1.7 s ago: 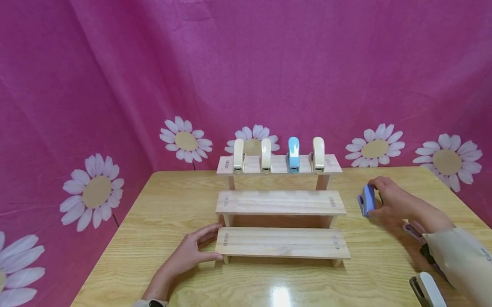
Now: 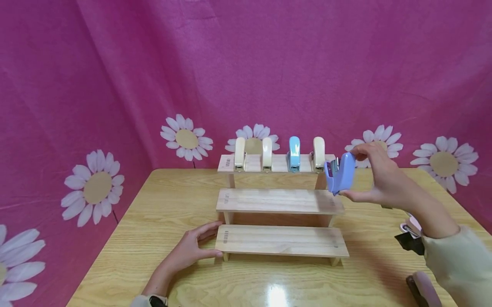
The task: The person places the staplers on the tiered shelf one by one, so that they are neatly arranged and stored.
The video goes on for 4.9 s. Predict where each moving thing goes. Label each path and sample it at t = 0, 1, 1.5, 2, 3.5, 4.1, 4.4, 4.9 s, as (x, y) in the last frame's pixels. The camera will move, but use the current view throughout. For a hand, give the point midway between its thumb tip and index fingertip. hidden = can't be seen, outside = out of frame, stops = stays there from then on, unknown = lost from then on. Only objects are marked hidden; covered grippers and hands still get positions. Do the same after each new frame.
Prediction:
periwinkle blue stapler: (341, 174) (266, 188) (249, 192) (243, 195) stops
right hand: (345, 172) (271, 187) (253, 191) (245, 193) (293, 188) (357, 220) (380, 242) (404, 270)

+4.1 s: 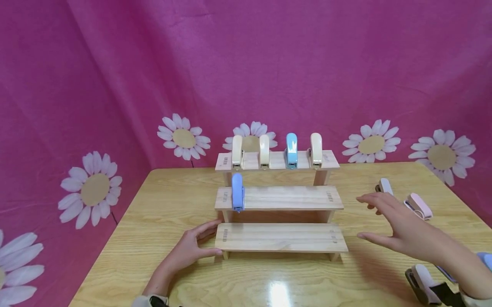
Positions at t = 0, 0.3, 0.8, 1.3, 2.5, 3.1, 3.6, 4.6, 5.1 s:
white and gray stapler: (422, 285) (422, 285) (422, 285) (425, 284) (387, 239) (338, 210) (298, 195) (269, 193) (269, 192)
right hand: (355, 215) (378, 237) (403, 264) (415, 275) (382, 236) (338, 206) (299, 192) (268, 189) (267, 189)

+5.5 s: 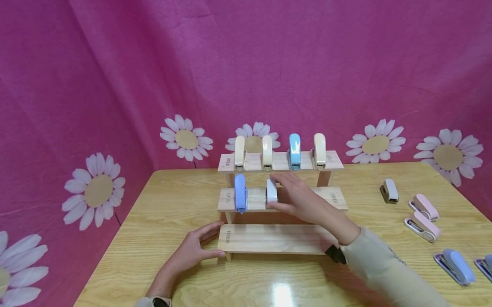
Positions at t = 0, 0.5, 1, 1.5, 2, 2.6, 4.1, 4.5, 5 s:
periwinkle blue stapler: (455, 266) (455, 266) (455, 266) (455, 266) (455, 266) (459, 267) (415, 229) (385, 210) (342, 197)
right hand: (271, 189) (287, 190) (331, 195) (389, 217) (430, 239) (444, 260) (411, 229) (386, 207) (343, 195)

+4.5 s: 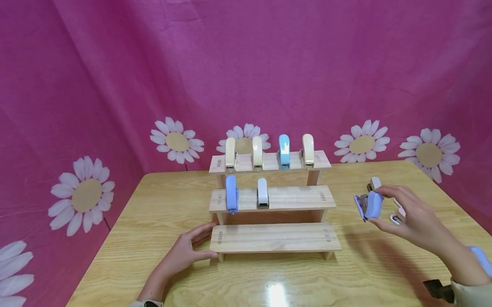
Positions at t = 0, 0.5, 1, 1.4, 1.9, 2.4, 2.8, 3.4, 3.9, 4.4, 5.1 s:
periwinkle blue stapler: (369, 206) (329, 195) (300, 193) (291, 193) (288, 192) stops
right hand: (372, 203) (331, 193) (301, 190) (293, 190) (288, 189) (287, 189) (305, 188) (359, 197) (387, 207) (394, 213) (407, 221)

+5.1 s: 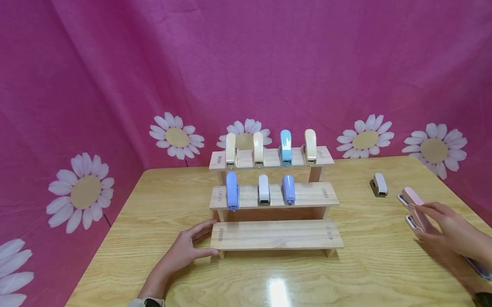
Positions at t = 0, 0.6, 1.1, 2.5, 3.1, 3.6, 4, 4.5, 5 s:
pink stapler: (417, 221) (423, 228) (411, 222) (337, 190) (317, 188) stops
right hand: (410, 219) (416, 227) (409, 222) (341, 188) (319, 186) (314, 185) (317, 185) (345, 180) (369, 175)

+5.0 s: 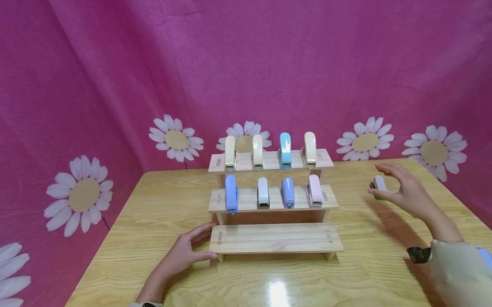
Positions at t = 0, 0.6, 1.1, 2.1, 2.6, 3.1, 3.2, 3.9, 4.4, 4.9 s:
white and gray stapler: (378, 186) (378, 186) (378, 187) (379, 187) (368, 186) (350, 187) (345, 189) (289, 207) (259, 220) (243, 234)
right hand: (369, 178) (375, 180) (373, 184) (376, 187) (368, 186) (351, 185) (346, 186) (293, 200) (262, 216) (244, 228)

